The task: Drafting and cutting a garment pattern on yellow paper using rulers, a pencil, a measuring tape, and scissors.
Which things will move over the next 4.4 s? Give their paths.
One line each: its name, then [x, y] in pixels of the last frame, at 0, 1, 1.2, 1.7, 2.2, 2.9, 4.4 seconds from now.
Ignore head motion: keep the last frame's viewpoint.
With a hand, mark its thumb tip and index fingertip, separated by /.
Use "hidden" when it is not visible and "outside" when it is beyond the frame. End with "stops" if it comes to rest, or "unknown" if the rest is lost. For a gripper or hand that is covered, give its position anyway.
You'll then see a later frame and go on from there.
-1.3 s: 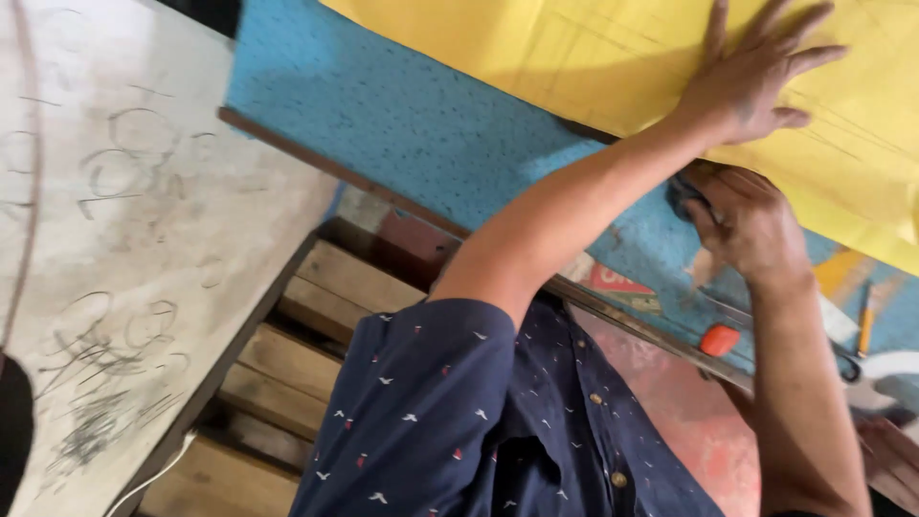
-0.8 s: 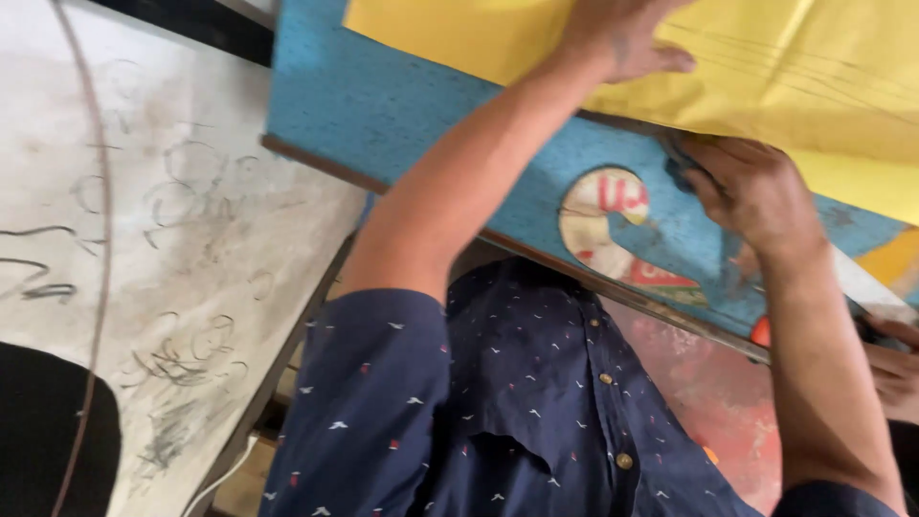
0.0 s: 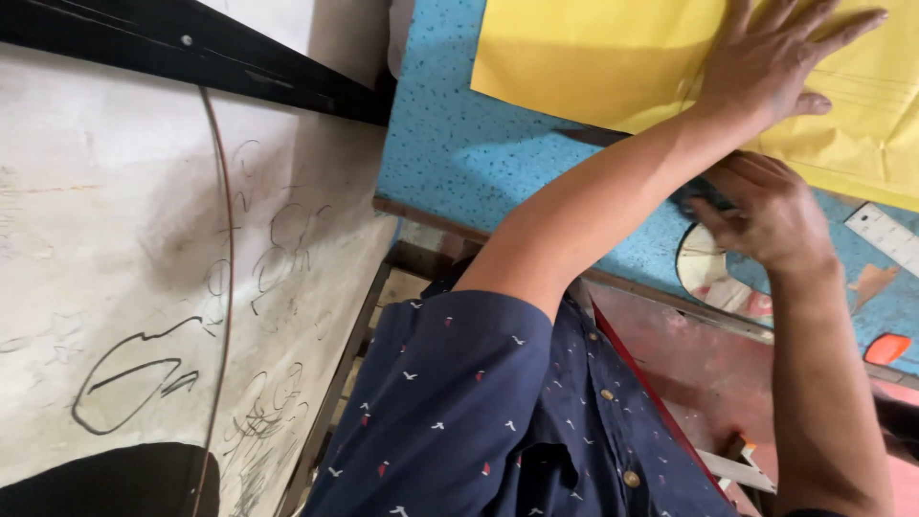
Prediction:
large dark-handled scissors: [675, 181] [646, 195] [657, 226] [648, 217] [654, 201] [656, 187] [720, 67]
right hand: [693, 191]/[697, 169] [646, 250]/[654, 220] [659, 291]/[652, 278] [634, 268]/[627, 268] [636, 245]/[634, 251] [636, 235]/[634, 239] [683, 121]/[677, 130]

